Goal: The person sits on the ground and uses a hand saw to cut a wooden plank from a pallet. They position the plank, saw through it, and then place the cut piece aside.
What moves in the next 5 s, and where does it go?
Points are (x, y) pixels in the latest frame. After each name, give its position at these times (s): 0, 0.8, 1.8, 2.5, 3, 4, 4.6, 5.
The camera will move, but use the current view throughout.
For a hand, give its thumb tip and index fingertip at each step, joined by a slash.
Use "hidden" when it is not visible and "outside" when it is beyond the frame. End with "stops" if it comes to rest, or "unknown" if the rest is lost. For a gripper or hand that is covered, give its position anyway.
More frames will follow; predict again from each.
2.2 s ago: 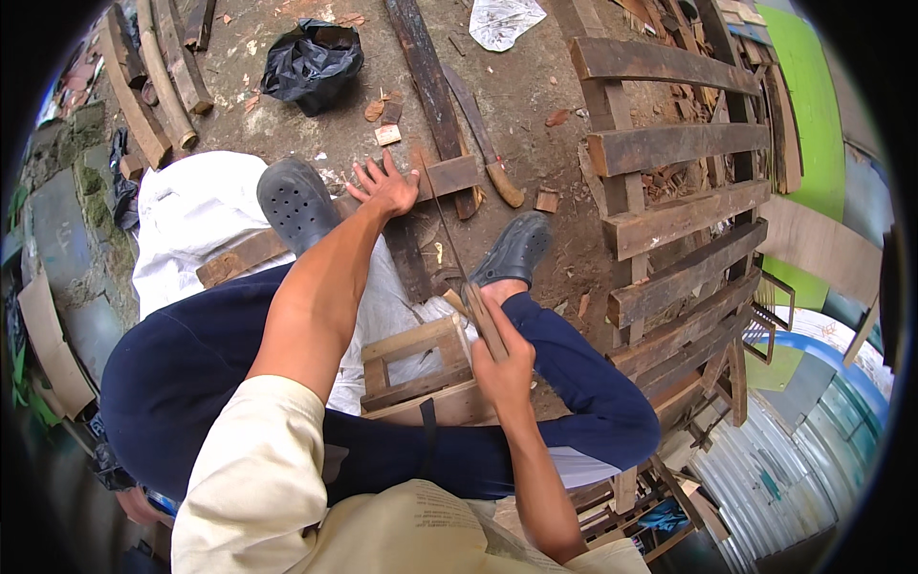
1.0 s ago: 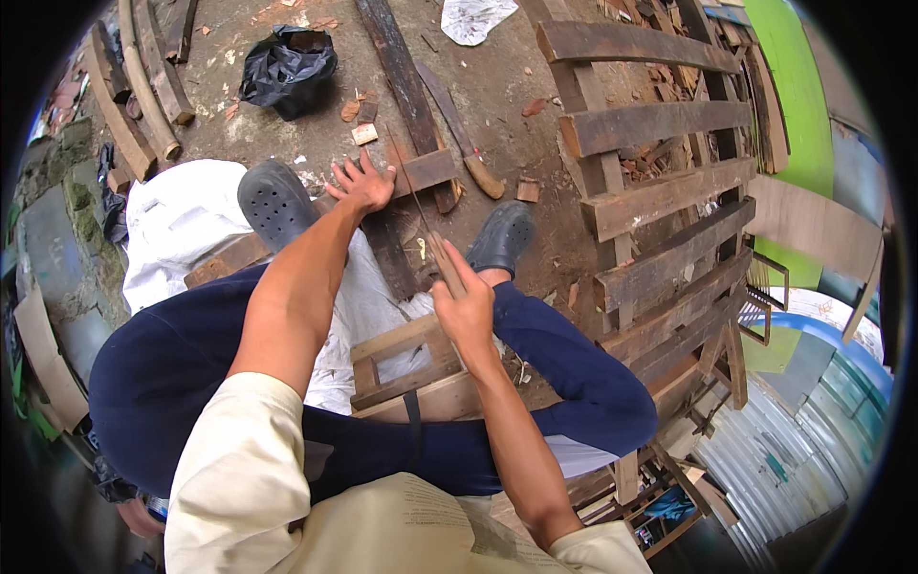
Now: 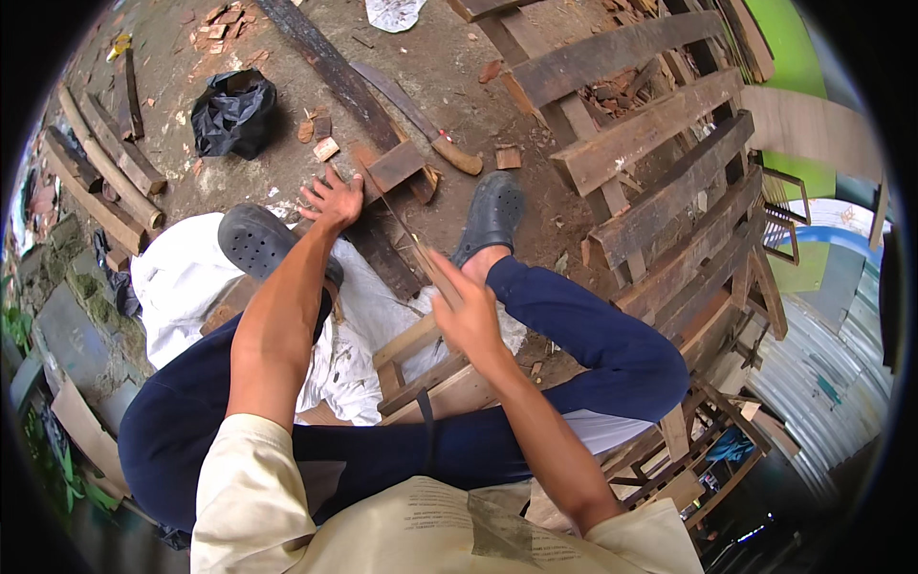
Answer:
hand saw with wooden handle: (409, 235) (417, 257) (410, 232) (466, 296) (486, 280) (438, 230) (450, 141) (392, 124)
brown wooden plank: (311, 227) (305, 237) (298, 241) (301, 240) (309, 253) (297, 265) (287, 255) (297, 245)
left hand: (361, 175)/(327, 166) (359, 180)/(324, 172) (367, 170)/(332, 164) (361, 167)/(327, 158) (404, 188)/(372, 156) (356, 235)/(328, 206) (362, 225)/(318, 191) (333, 171)/(291, 183)
right hand: (446, 306)/(441, 259) (454, 323)/(449, 278) (446, 291)/(439, 249) (521, 388)/(523, 345) (519, 379)/(532, 341) (474, 318)/(489, 271) (479, 208)/(467, 171) (429, 178)/(423, 165)

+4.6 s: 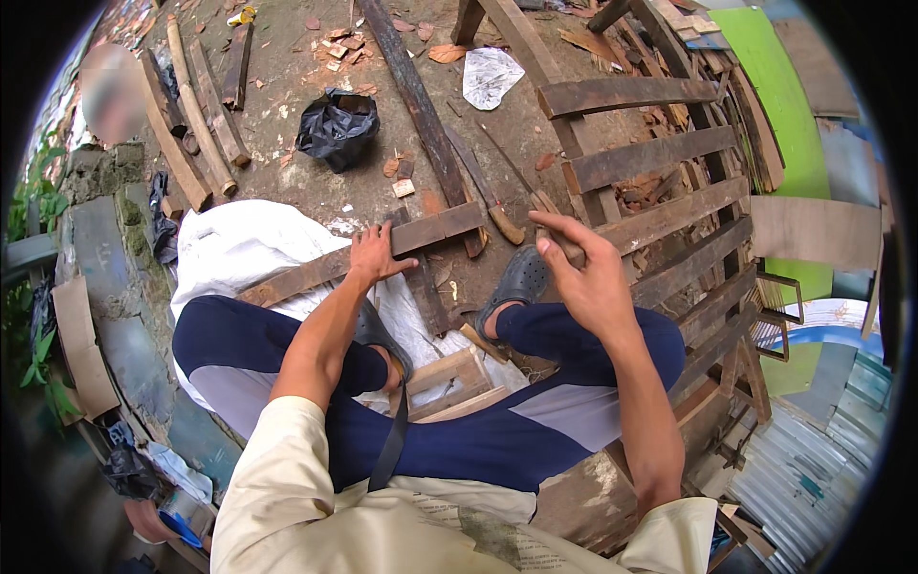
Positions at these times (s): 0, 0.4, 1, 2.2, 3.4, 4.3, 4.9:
hand saw with wooden handle: (531, 195) (487, 177) (518, 190) (517, 193) (504, 193) (550, 208) (552, 215)
brown wooden plank: (361, 255) (373, 250) (373, 250) (373, 250) (373, 250) (380, 263) (378, 251)
long dark wooden beam: (412, 92) (412, 92) (427, 68) (398, 93) (383, 93) stops
left hand: (415, 261)/(383, 222) (399, 210)/(357, 209) (451, 142)/(393, 139) (422, 240)/(381, 214) (421, 204)/(385, 189) (407, 270)/(376, 243) (401, 257)/(384, 223)
right hand: (541, 243)/(536, 219) (504, 221)/(500, 212) (530, 259)/(522, 248) (528, 254)/(522, 241) (520, 252)/(513, 239) (554, 241)/(549, 228) (556, 251)/(553, 238)

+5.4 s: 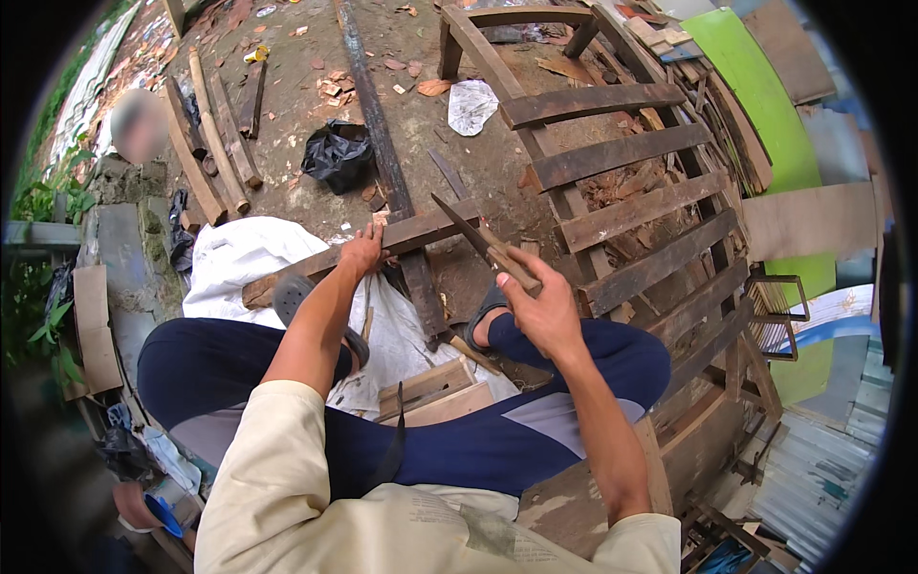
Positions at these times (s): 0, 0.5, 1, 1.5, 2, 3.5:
hand saw with wooden handle: (483, 244) (452, 264) (442, 265) (431, 248) (441, 265) (437, 254)
brown wooden plank: (364, 250) (358, 243) (354, 237) (367, 231) (366, 228) (361, 226)
left hand: (388, 254)/(379, 223) (390, 249)/(379, 224) (408, 243)/(367, 234) (402, 249)/(363, 239) (400, 249)/(362, 239) (407, 251)/(370, 238)
right hand: (501, 279)/(510, 254) (458, 309)/(473, 283) (435, 326)/(460, 290) (426, 291)/(446, 265) (448, 327)/(459, 277) (439, 299)/(450, 263)

